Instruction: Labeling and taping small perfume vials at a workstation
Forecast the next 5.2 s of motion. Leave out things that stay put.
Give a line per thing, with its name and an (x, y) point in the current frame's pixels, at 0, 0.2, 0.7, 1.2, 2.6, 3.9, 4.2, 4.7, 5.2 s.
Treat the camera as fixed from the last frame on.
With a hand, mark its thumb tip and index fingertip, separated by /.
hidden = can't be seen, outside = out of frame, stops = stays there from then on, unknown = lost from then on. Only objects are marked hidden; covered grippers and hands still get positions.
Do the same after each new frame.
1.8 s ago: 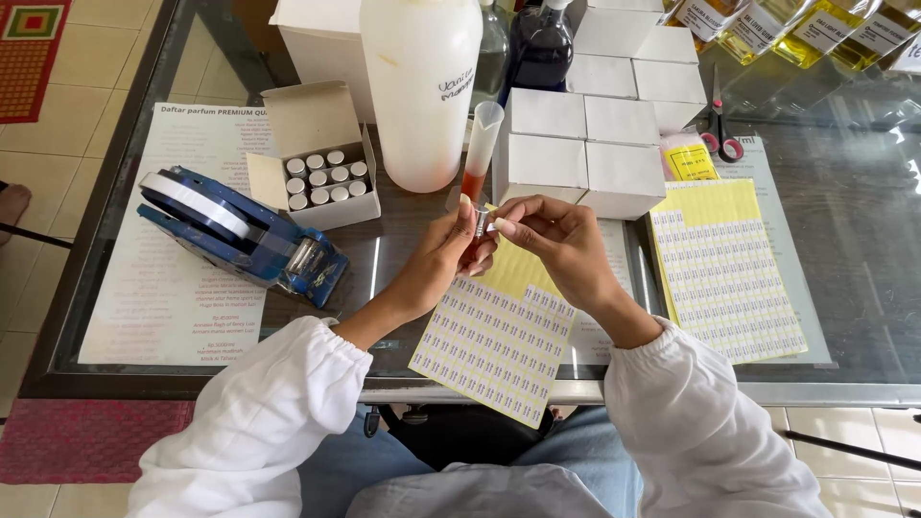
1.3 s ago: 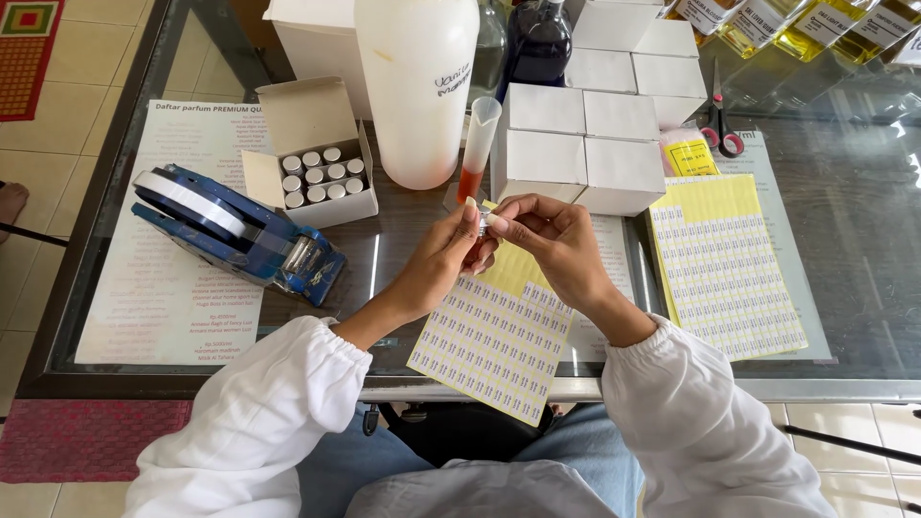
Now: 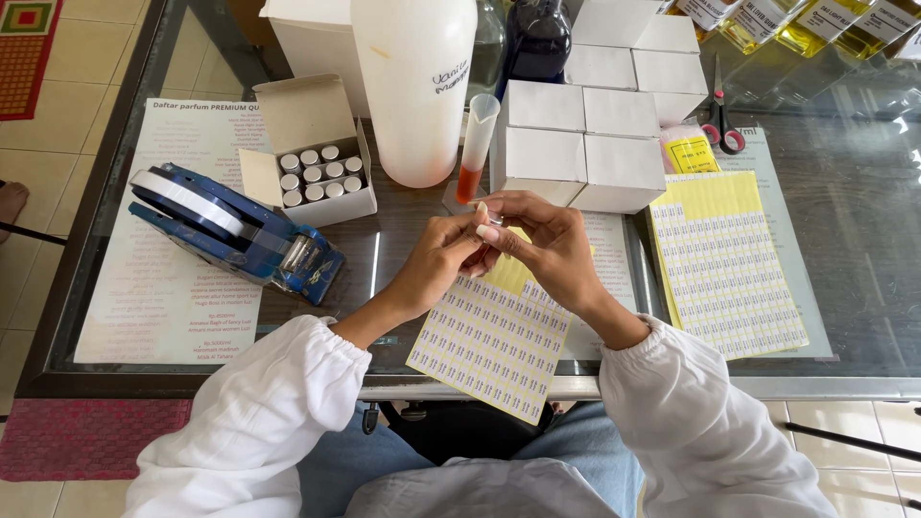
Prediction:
small vial of orange perfume: (481, 237) (476, 247) (377, 324) (280, 338) (286, 317) stops
left hand: (485, 215)/(498, 250) (484, 212)/(493, 259) (368, 330)/(407, 331) (266, 340)/(306, 318) (281, 311)/(310, 301) stops
right hand: (481, 236)/(483, 211) (481, 246)/(486, 215) (453, 256)/(435, 223) (277, 256)/(284, 250) (313, 260)/(323, 262) (307, 271)/(312, 270) (317, 277)/(323, 273) (324, 280)/(331, 269) (325, 279)/(327, 268)

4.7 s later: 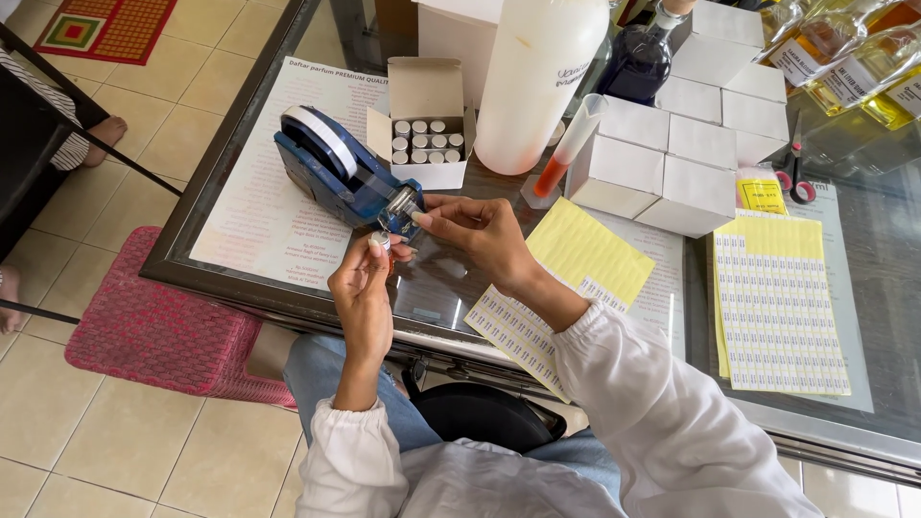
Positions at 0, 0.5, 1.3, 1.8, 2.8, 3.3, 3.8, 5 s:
small vial of orange perfume: (380, 245) (377, 247) (377, 248) (485, 252) (494, 255) (495, 256) (495, 257) (483, 263)
piece of clear tape: hidden (413, 211) (427, 221) (506, 235) (507, 244) stops
left hand: (375, 240)/(397, 238) (375, 240)/(397, 239) (373, 243)/(397, 240) (478, 234)/(496, 213) (482, 230)/(506, 216) (490, 235)/(508, 218) (491, 234)/(508, 216) (473, 243)/(468, 220)
right hand: (420, 221)/(423, 216) (421, 220)/(422, 213) (439, 228)/(439, 220) (528, 242)/(521, 238) (520, 249)/(511, 247) (518, 251)/(511, 247) (517, 252)/(508, 248) (518, 240)/(500, 223)

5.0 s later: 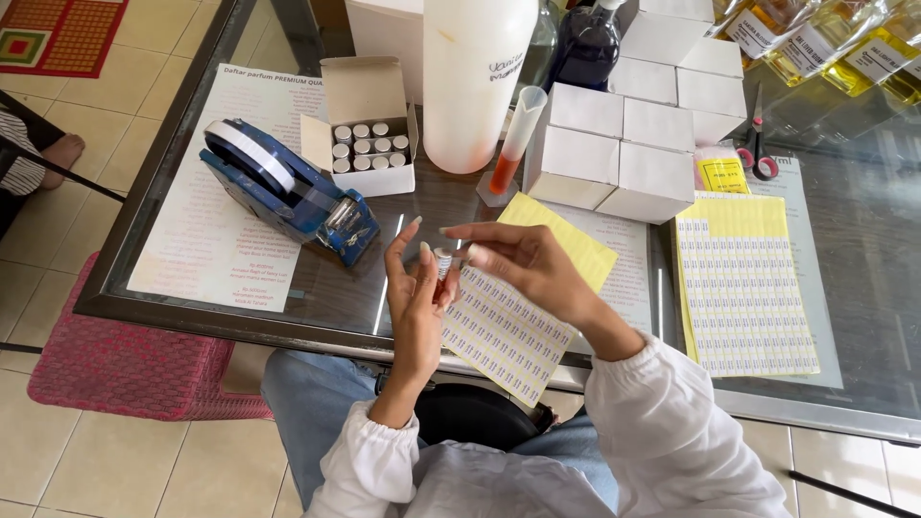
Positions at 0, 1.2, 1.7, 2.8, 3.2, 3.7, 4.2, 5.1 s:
small vial of orange perfume: (440, 270) (471, 278) (453, 292) (396, 141) hidden hidden hidden hidden
small white label sticker: (442, 266) (473, 277) (459, 289) hidden hidden hidden hidden hidden
left hand: (422, 253)/(420, 227) (418, 243)/(481, 243) (406, 249)/(463, 242) (281, 283)/(329, 289) (280, 281)/(331, 287) (286, 276)/(330, 281) (294, 142)/(276, 50) (354, 152)/(340, 46)
right hand: (465, 249)/(449, 230) (482, 273)/(467, 223) (458, 298)/(453, 278) (433, 118)/(387, 103) (418, 125)/(384, 120) (394, 168)/(390, 132) (404, 182)/(387, 154) (404, 191)/(385, 155)

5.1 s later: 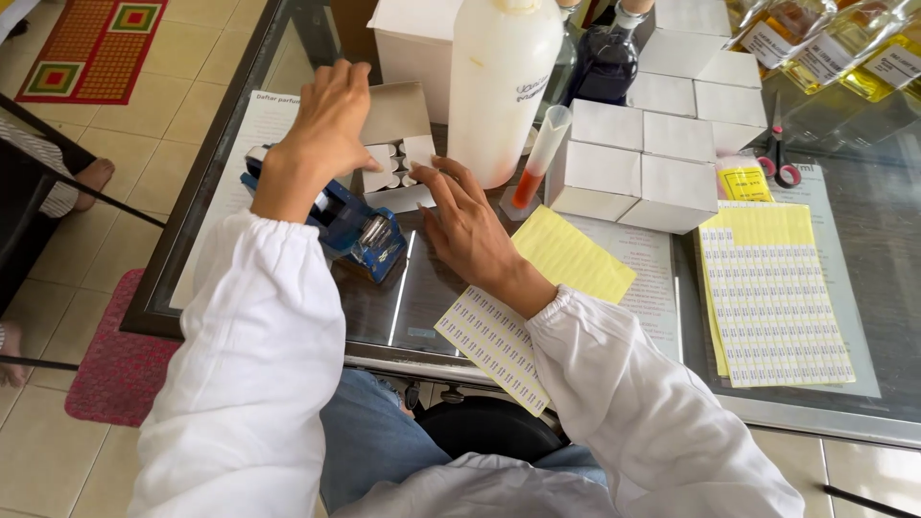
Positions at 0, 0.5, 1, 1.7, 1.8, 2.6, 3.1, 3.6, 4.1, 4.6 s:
small white cardboard vial box: (397, 164) (403, 172) (401, 172) (401, 171) (402, 172) (403, 175) (371, 158) (343, 105) (351, 83) (347, 81)
left hand: (379, 172)/(365, 72) (370, 176)/(379, 165) (368, 183)/(379, 166) (376, 190)/(375, 192) (384, 186)/(395, 179) (383, 202)/(393, 187) (345, 190)/(354, 130) (323, 125)/(340, 67) (342, 100)/(342, 61) (307, 4)/(313, 3)
right hand: (430, 208)/(413, 174) (428, 191)/(435, 178) (424, 177)/(413, 159) (440, 177)/(413, 170) (441, 178)/(415, 173) (433, 185)/(418, 182) (459, 254)/(439, 230) (506, 258)/(494, 245) (504, 262)/(492, 249) (540, 236)/(553, 222)

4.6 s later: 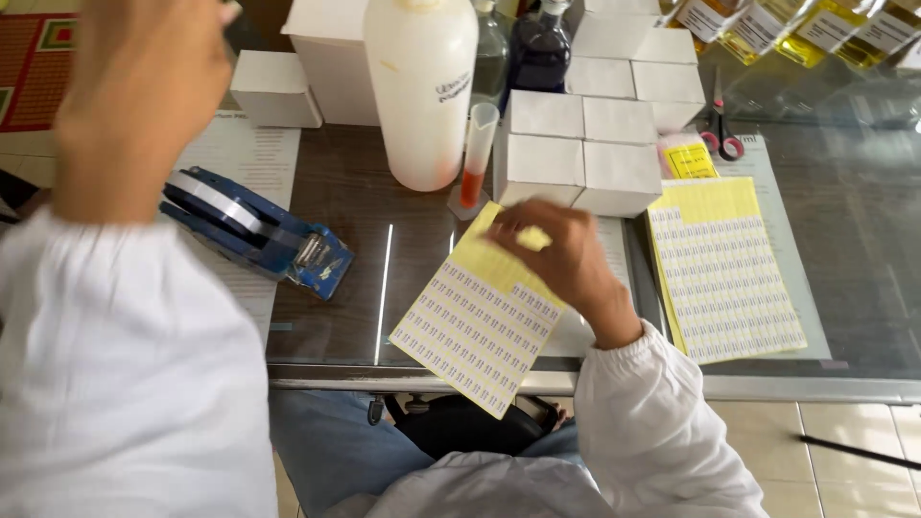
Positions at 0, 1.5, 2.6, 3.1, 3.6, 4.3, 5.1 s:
small white cardboard vial box: (541, 168) (551, 204) (355, 230) (358, 226) (353, 226) stops
left hand: (207, 19)/(214, 17) (322, 289)/(110, 251) (375, 304)/(261, 257) (424, 237)/(270, 204) (403, 244)/(260, 202) (410, 246)/(272, 204) (399, 241)/(327, 229)
right hand: (482, 242)/(494, 227) (533, 238)/(573, 170) (337, 244)/(340, 180) (385, 240)/(352, 208) (364, 233)/(355, 208) (334, 178)/(328, 172) (320, 176)/(341, 197)

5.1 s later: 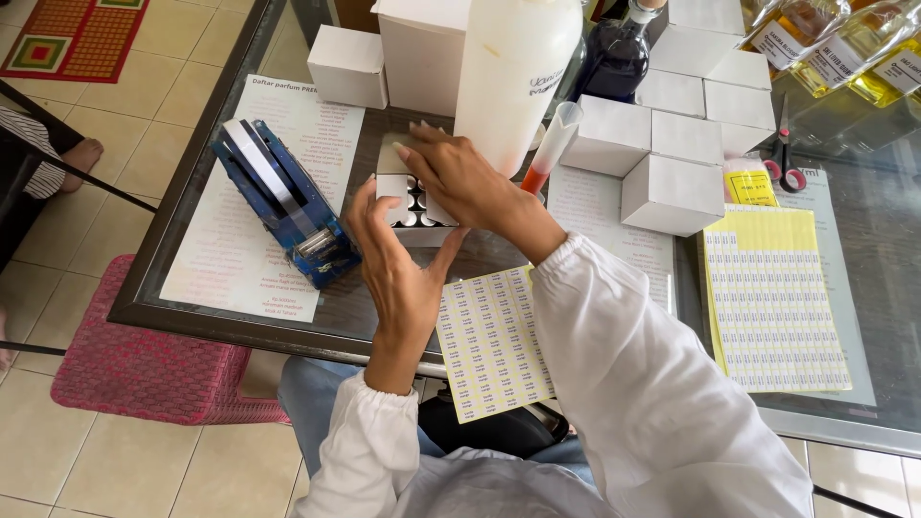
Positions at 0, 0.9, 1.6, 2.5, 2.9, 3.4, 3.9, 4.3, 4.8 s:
small white cardboard vial box: (414, 200) (413, 198) (419, 198) (417, 198) (416, 197) (398, 162) stops
yellow sheet of label stickers: (522, 335) (522, 335) (522, 335) (522, 335) (522, 335) (522, 335) (522, 335) (552, 327) (545, 288)
left hand: (465, 223)/(397, 203) (394, 207)/(379, 188) (407, 201)/(370, 170) (374, 223)/(360, 146) (441, 235)/(376, 129) (387, 210)/(355, 89) (354, 182)/(366, 185) (368, 187)/(377, 175) (365, 177)/(369, 177)
right hand: (394, 150)/(405, 174) (431, 219)/(420, 170) (431, 247)/(472, 189) (422, 245)/(472, 184) (433, 230)/(461, 185) (411, 192)/(446, 151) (427, 229)/(451, 194) (505, 366)/(513, 302) (497, 330)/(513, 263)

